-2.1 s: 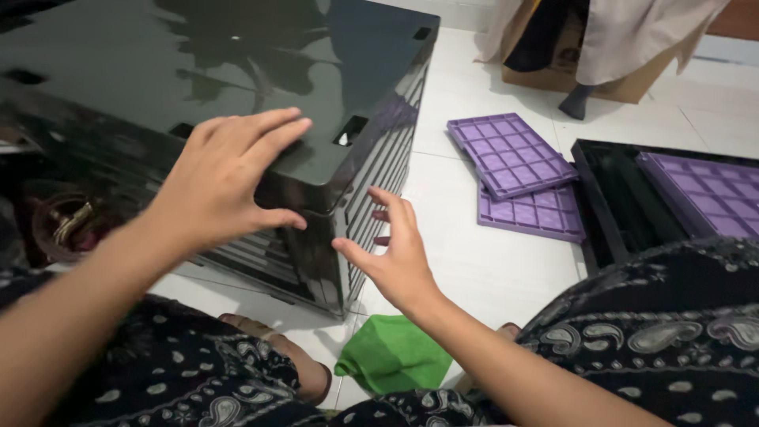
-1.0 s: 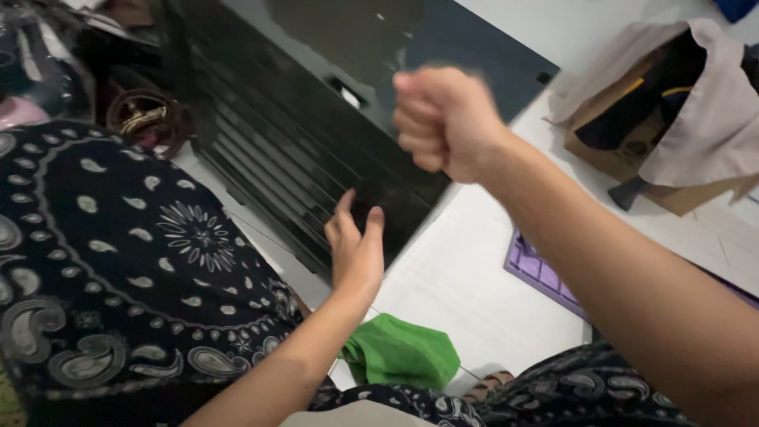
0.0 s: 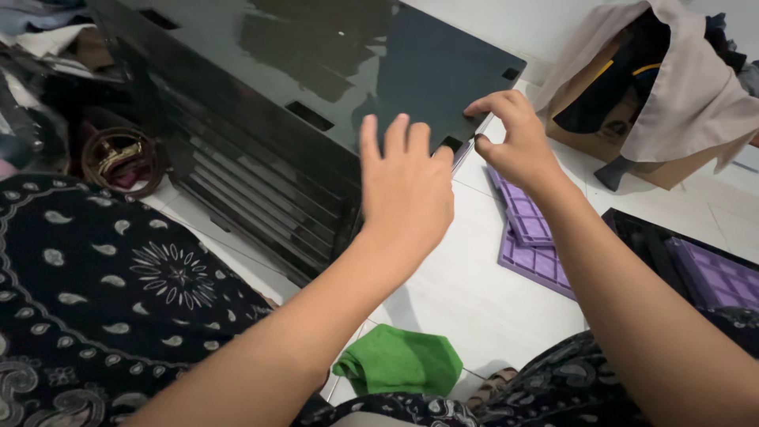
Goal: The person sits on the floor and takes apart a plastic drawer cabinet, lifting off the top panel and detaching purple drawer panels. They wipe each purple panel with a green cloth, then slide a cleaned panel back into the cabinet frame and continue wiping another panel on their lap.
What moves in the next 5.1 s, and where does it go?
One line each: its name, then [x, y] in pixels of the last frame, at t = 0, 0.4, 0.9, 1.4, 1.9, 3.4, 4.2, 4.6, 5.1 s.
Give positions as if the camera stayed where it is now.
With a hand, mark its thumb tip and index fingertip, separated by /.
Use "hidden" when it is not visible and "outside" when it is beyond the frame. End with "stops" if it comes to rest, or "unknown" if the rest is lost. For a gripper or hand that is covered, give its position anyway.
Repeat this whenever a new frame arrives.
black plastic cabinet frame: [314, 119] [319, 120] [377, 119] [379, 124] [380, 121] [331, 111] [358, 118] [375, 120] [367, 119]
left hand: [439, 178]/[438, 157] [427, 196]/[438, 174] [358, 171]/[363, 141] [431, 154]/[451, 116] [450, 159]/[460, 133] [400, 149]/[422, 117] [185, 97]/[121, 26] [240, 115]/[169, 56] [399, 184]/[390, 172]
right hand: [483, 142]/[474, 116] [514, 130]/[521, 93] [508, 134]/[518, 109] [482, 171]/[482, 139] [480, 175]/[487, 142] [427, 91]/[428, 97] [489, 104]/[467, 121] [538, 129]/[492, 148] [577, 137]/[549, 152]

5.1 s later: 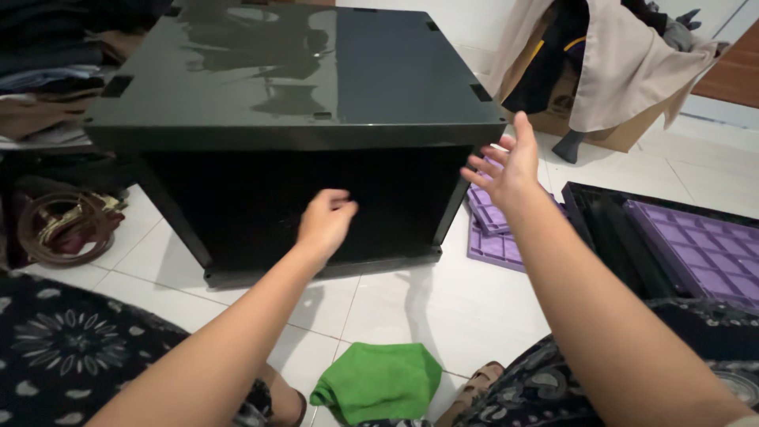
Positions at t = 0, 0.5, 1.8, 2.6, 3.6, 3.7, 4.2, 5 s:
black plastic cabinet frame: [308, 142] [309, 136] [321, 160] stops
purple ribbed plastic panel: [496, 202] [496, 202] [496, 202] [496, 202] [554, 80] [557, 80] [603, 93] [351, 344]
left hand: [353, 202]/[344, 190] [354, 139]/[367, 154] [111, 113]/[144, 127] [468, 237]/[469, 242] [500, 221]/[500, 227] [499, 221]/[499, 226] [486, 190]/[464, 171] [305, 252]/[315, 251]
right hand: [519, 124]/[497, 142] [504, 118]/[488, 130] [524, 108]/[494, 133] [474, 232]/[477, 235] [495, 180]/[498, 183] [495, 182]/[487, 179] [463, 258]/[452, 245] [444, 335]/[438, 319]

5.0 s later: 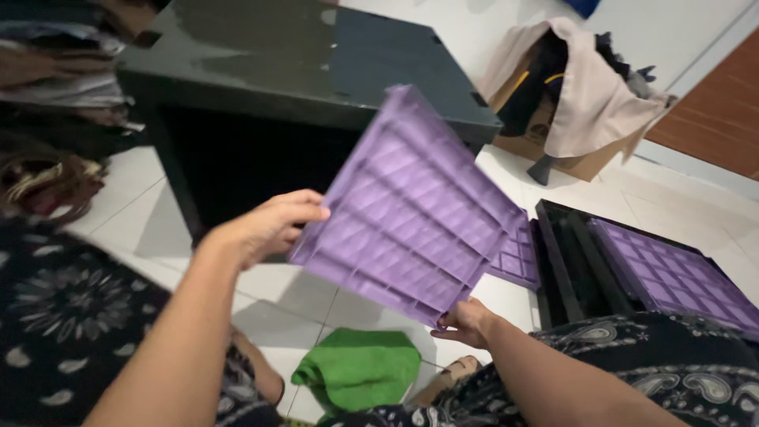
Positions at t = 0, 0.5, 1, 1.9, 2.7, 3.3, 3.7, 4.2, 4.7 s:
purple ribbed plastic panel: [409, 213] [347, 241] [333, 213] [390, 274] [405, 269] [383, 229] [368, 229] [357, 219] [369, 216]
green cloth: [358, 368] [358, 368] [386, 343] [454, 217] [342, 219] [375, 244] [453, 245] [425, 240] [357, 271]
left hand: [330, 209]/[336, 213] [273, 200]/[280, 224] [247, 200]/[266, 222] [311, 207]/[316, 241] [313, 202]/[328, 212] [287, 185]/[305, 212] [278, 181]/[298, 211] stops
right hand: [443, 320]/[439, 306] [443, 309]/[439, 311] [396, 319]/[402, 318] [453, 203]/[475, 203] [328, 231]/[332, 194] [351, 266]/[351, 230] [449, 235]/[461, 212] [436, 235]/[454, 211] [364, 280]/[364, 247]

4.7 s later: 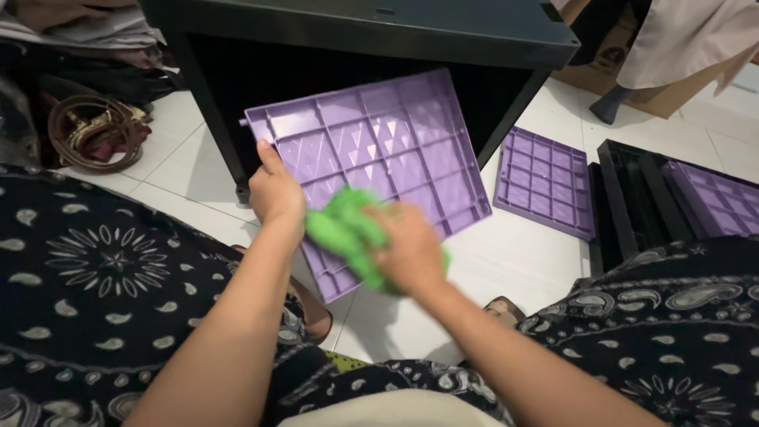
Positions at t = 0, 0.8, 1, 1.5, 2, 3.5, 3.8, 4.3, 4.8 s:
purple ribbed plastic panel: [370, 176] [376, 207] [376, 208] [394, 215] [401, 222] [404, 235] [400, 240] [400, 260] [398, 245]
green cloth: [359, 237] [445, 219] [438, 230] [454, 217] [468, 221] [424, 223] [418, 225] [406, 234] [389, 243]
left hand: [259, 143]/[288, 175] [286, 140]/[307, 178] [293, 139]/[310, 178] [318, 141]/[326, 177] [345, 142]/[344, 180] [361, 153]/[353, 190] [369, 160]/[358, 196] [373, 173]/[365, 206] [349, 159]/[362, 192]
right hand: [368, 247]/[366, 211] [455, 204]/[457, 186] [446, 214]/[450, 201] [471, 192]/[487, 178] [486, 192]/[499, 186] [428, 195]/[442, 173] [427, 185]/[443, 165] [395, 192]/[400, 173] [369, 224]/[373, 191]

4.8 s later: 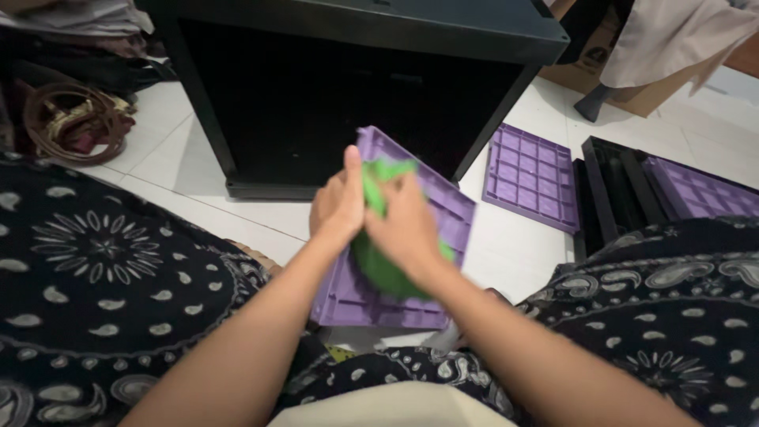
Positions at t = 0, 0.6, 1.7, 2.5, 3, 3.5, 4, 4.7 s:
purple ribbed plastic panel: [397, 237] [380, 218] [383, 233] [392, 264] [401, 247] [411, 253] [409, 254] [410, 262]
green cloth: [389, 235] [409, 276] [364, 210] [401, 194] [439, 210] [505, 232] [444, 190] [451, 202]
left hand: [350, 150]/[361, 184] [332, 145]/[324, 170] [339, 154]/[331, 181] [359, 176]/[352, 202] [373, 174]/[364, 197] [385, 189]/[363, 207] [394, 183]/[368, 203] [403, 187]/[378, 199]
right hand: [370, 215]/[374, 183] [405, 256]/[424, 244] [349, 225]/[364, 180] [389, 215]/[398, 172] [438, 196]/[455, 169] [501, 192]/[506, 197] [459, 164]/[454, 146] [425, 195]/[424, 152]

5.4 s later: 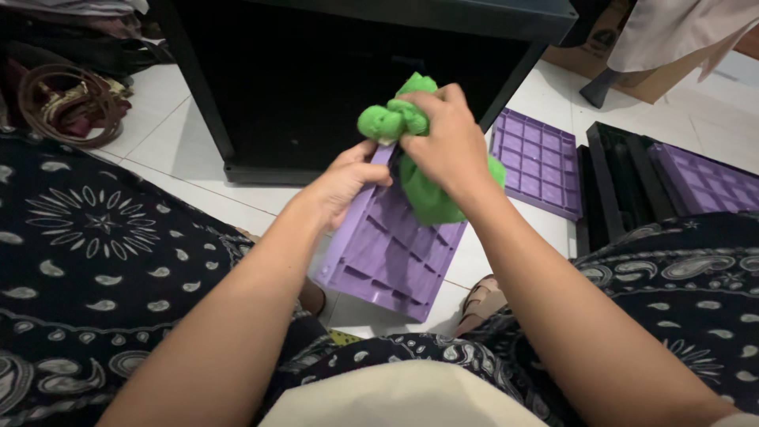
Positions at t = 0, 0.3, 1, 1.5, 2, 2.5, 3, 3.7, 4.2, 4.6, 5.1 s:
purple ribbed plastic panel: [397, 231] [396, 254] [396, 252] [402, 245] [391, 246] [401, 258] [394, 237] [420, 229] [418, 208] [405, 204] [408, 232]
green cloth: [427, 152] [426, 189] [417, 252] [379, 253] [335, 268] [423, 202] [359, 257] [491, 241] [481, 168] [469, 136] [376, 207]
left hand: [388, 180]/[401, 147] [391, 191]/[404, 167] [338, 146]/[403, 177] [357, 138]/[393, 182] [382, 154]/[370, 177] [395, 160]/[393, 189] [351, 142]/[376, 182] [391, 129]/[408, 175] [369, 131]/[294, 62] [377, 140]/[354, 160] [353, 152]/[354, 168]
right hand: [405, 143]/[398, 103] [399, 166]/[396, 134] [371, 227]/[371, 206] [356, 277]/[331, 247] [329, 309]/[294, 282] [410, 178]/[407, 142] [363, 191]/[360, 189] [397, 205]/[417, 177] [428, 193]/[402, 173] [436, 151]/[435, 125] [349, 174]/[372, 163]

